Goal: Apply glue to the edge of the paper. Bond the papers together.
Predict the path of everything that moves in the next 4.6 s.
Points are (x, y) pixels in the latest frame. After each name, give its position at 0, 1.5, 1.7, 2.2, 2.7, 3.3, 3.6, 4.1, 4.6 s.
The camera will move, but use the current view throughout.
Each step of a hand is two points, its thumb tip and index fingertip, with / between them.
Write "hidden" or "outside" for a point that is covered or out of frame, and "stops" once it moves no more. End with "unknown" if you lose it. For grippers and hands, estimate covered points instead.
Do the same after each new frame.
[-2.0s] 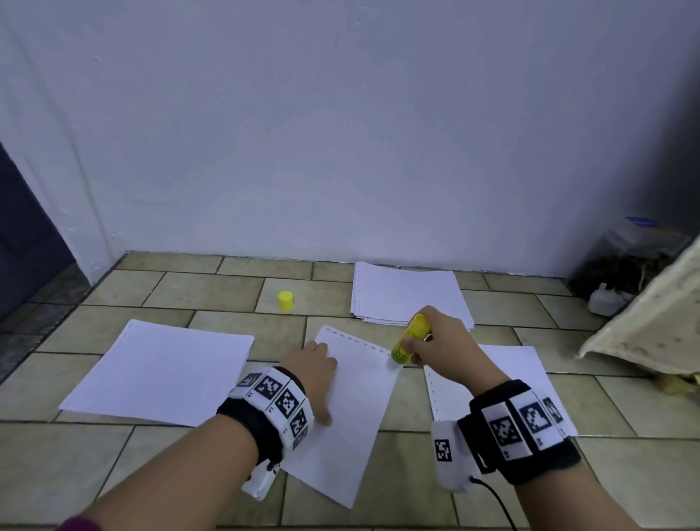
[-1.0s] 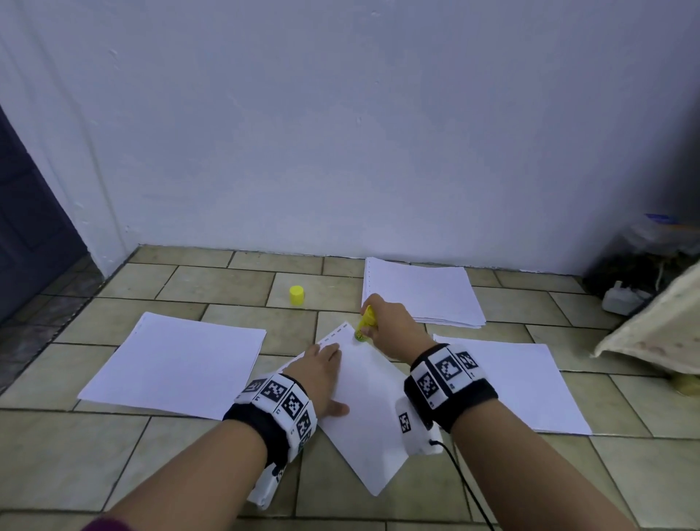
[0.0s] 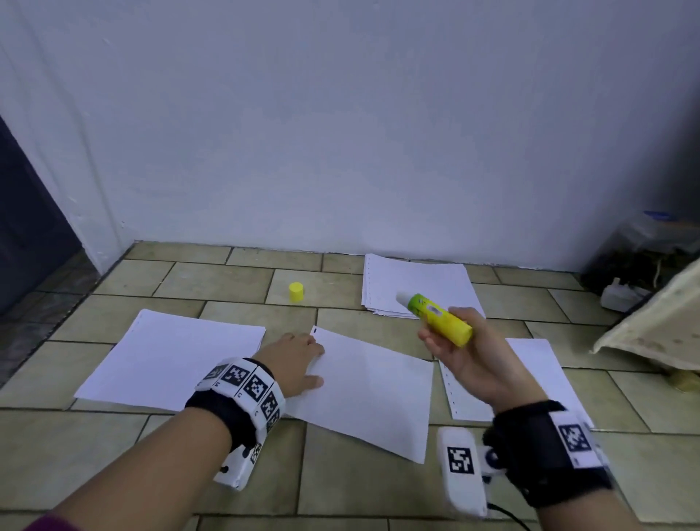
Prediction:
yellow glue stick: (435, 317) (333, 293) stops
white perforated paper sheet: (359, 390) (368, 375) stops
white perforated paper sheet: (518, 376) (505, 374) (507, 374) (538, 316) (362, 364) (362, 365) (363, 365) (366, 364) (369, 368)
left hand: (323, 380)/(325, 344) (326, 398)/(322, 346) (325, 405)/(322, 345) (318, 399)/(321, 344) (324, 400)/(322, 346) (326, 399)/(320, 344) (326, 399)/(321, 342) (320, 395)/(319, 342) (314, 398)/(308, 343)
right hand: (433, 304)/(423, 316) (460, 414)/(480, 357) (467, 399)/(482, 354) (553, 344)/(555, 344) (337, 373)/(357, 355) (325, 372)/(357, 370) (327, 375)/(358, 369) (329, 380)/(358, 347) (326, 394)/(356, 357)

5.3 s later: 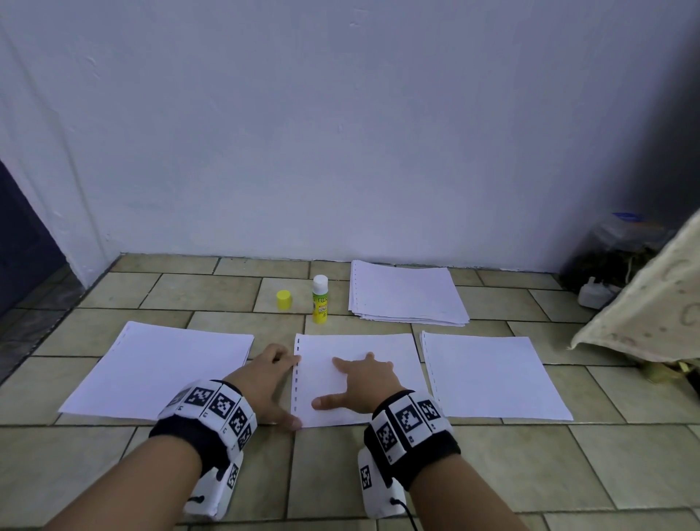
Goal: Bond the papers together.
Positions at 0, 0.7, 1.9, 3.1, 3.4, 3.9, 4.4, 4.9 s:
white perforated paper sheet: (359, 378) (359, 379) (359, 378) (359, 380) (360, 380) (357, 380) (336, 420) (341, 406)
left hand: (304, 420)/(301, 347) (302, 414)/(303, 346) (302, 409)/(294, 338) (303, 408)/(299, 337) (302, 406)/(303, 337) (300, 407)/(301, 338) (321, 403)/(317, 363) (308, 402)/(302, 355)
right hand: (311, 401)/(339, 355) (328, 413)/(338, 358) (325, 401)/(337, 362) (341, 397)/(341, 362) (332, 385)/(325, 343) (365, 387)/(386, 336) (363, 421)/(348, 363) (312, 400)/(331, 356)

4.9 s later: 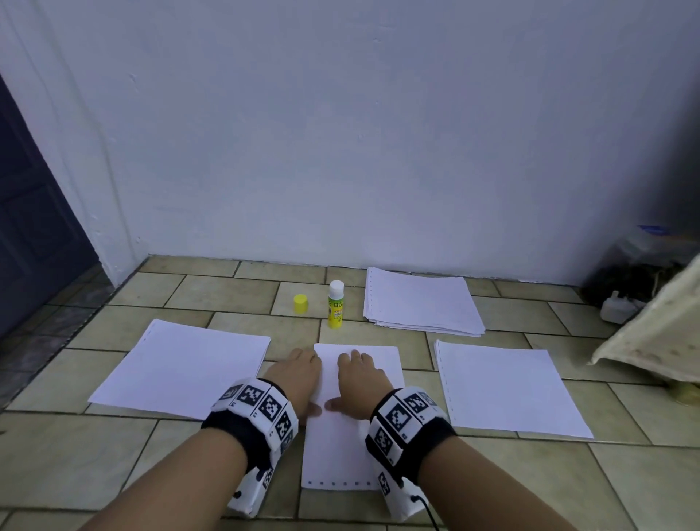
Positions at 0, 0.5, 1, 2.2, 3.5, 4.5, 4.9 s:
white perforated paper sheet: (353, 411) (357, 411) (362, 419) (354, 390) (359, 402) (352, 388) (354, 385)
left hand: (321, 405)/(317, 358) (322, 406)/(311, 346) (328, 394)/(324, 340) (314, 410)/(303, 349) (337, 413)/(324, 351) (317, 426)/(319, 347) (316, 420)/(311, 344)
right hand: (325, 403)/(345, 361) (357, 385)/(351, 348) (362, 407)/(373, 365) (376, 370)/(364, 344) (347, 386)/(353, 347) (329, 402)/(324, 352) (400, 373)/(395, 345)

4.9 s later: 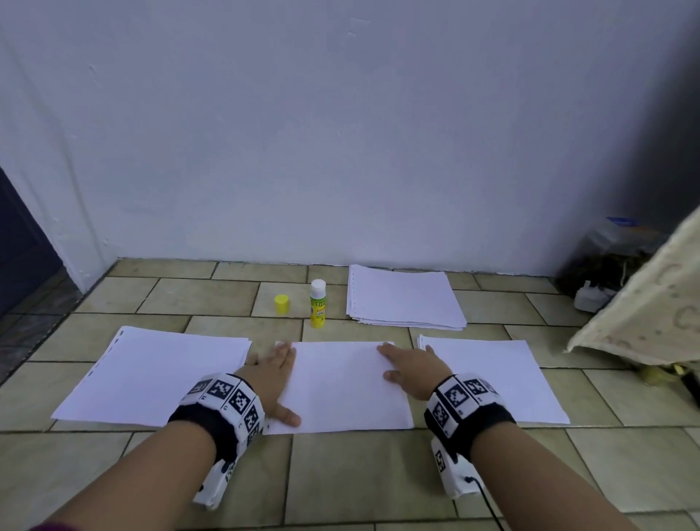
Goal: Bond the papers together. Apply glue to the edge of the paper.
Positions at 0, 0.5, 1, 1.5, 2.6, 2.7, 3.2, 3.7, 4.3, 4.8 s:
white perforated paper sheet: (339, 384) (338, 383) (338, 383) (339, 382) (417, 309) (417, 289) (400, 295) (400, 295) (405, 290) (407, 294)
left hand: (301, 422)/(294, 345) (278, 433)/(286, 342) (277, 433)/(284, 340) (279, 435)/(285, 341) (292, 446)/(286, 339) unknown
right hand: (385, 371)/(379, 342) (393, 421)/(381, 343) (393, 420)/(385, 328) (389, 375)/(390, 331) (463, 337)/(448, 310) (458, 318)/(445, 294) (441, 308)/(430, 294) (430, 317)/(426, 301) (438, 296)/(440, 280) (444, 329)/(454, 311)

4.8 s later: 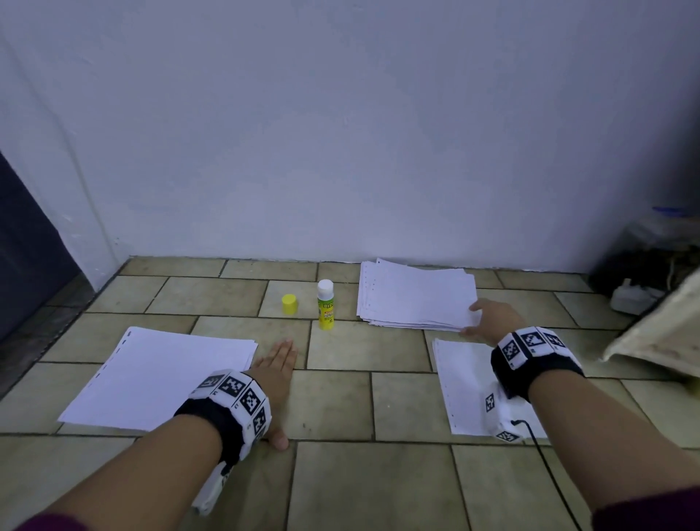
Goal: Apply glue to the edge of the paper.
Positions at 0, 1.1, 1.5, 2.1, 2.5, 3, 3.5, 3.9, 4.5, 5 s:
yellow glue stick: (326, 304) (326, 304) (326, 304) (326, 304) (326, 304) (326, 304) (326, 304) (376, 315) (375, 326) (402, 381)
white perforated paper sheet: (161, 377) (161, 377) (163, 380) (189, 360) (313, 390) (316, 390) (315, 391) (320, 389) (327, 387) (328, 385)
left hand: (287, 447)/(292, 341) (300, 460)/(292, 341) (240, 389)/(214, 371) (216, 361)/(214, 375) (336, 415)/(335, 412) (333, 420)/(343, 374) (327, 435)/(343, 375) (336, 436)/(345, 373) (353, 429)/(353, 366) (324, 399)/(351, 367)
right hand: (461, 332)/(473, 312) (462, 413)/(445, 359) (465, 408)/(444, 358) (462, 417)/(448, 375) (461, 383)/(449, 381) (427, 342)/(421, 351) (319, 309)/(327, 295) (370, 328)/(375, 305) (376, 327)/(373, 314) (398, 387)/(388, 368)

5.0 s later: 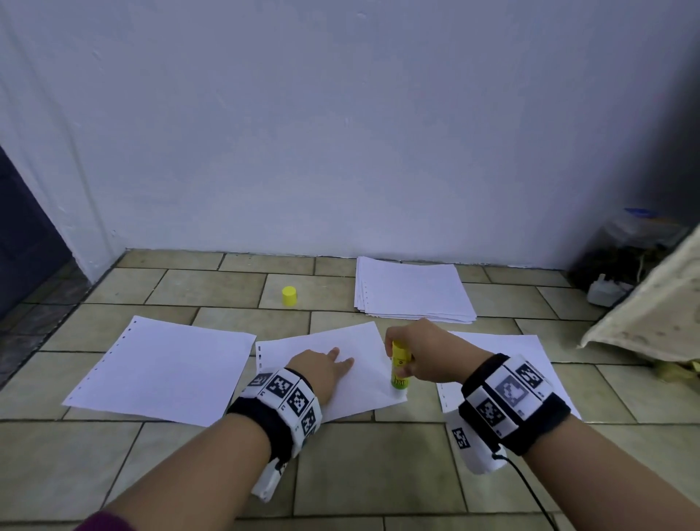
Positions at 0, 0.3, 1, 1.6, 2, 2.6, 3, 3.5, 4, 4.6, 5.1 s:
yellow glue stick: (400, 365) (406, 320) (358, 301) (372, 331) (411, 364) (397, 311) (374, 308) (400, 351) (406, 322) (363, 313) (358, 328)
white perforated paper sheet: (328, 372) (324, 394) (337, 377) (337, 375) (338, 378) (342, 377) (336, 371) (337, 371) (331, 392) (337, 387) (336, 388)
left hand: (326, 384)/(350, 355) (322, 394)/(337, 361) (334, 395)/(326, 351) (334, 391)/(332, 346) (323, 383)/(338, 352) (339, 401)/(339, 356) (334, 396)/(332, 350) (334, 395)/(333, 350) (332, 404)/(320, 360) (337, 407)/(324, 347) (336, 403)/(325, 338)
right hand: (397, 371)/(388, 353) (405, 320)/(405, 306) (356, 303)/(357, 289) (371, 335)/(364, 321) (405, 370)/(397, 353) (394, 315)/(396, 301) (377, 306)/(376, 294) (395, 353)/(389, 336) (401, 322)/(403, 309) (365, 312)/(362, 300) (358, 328)/(351, 317)

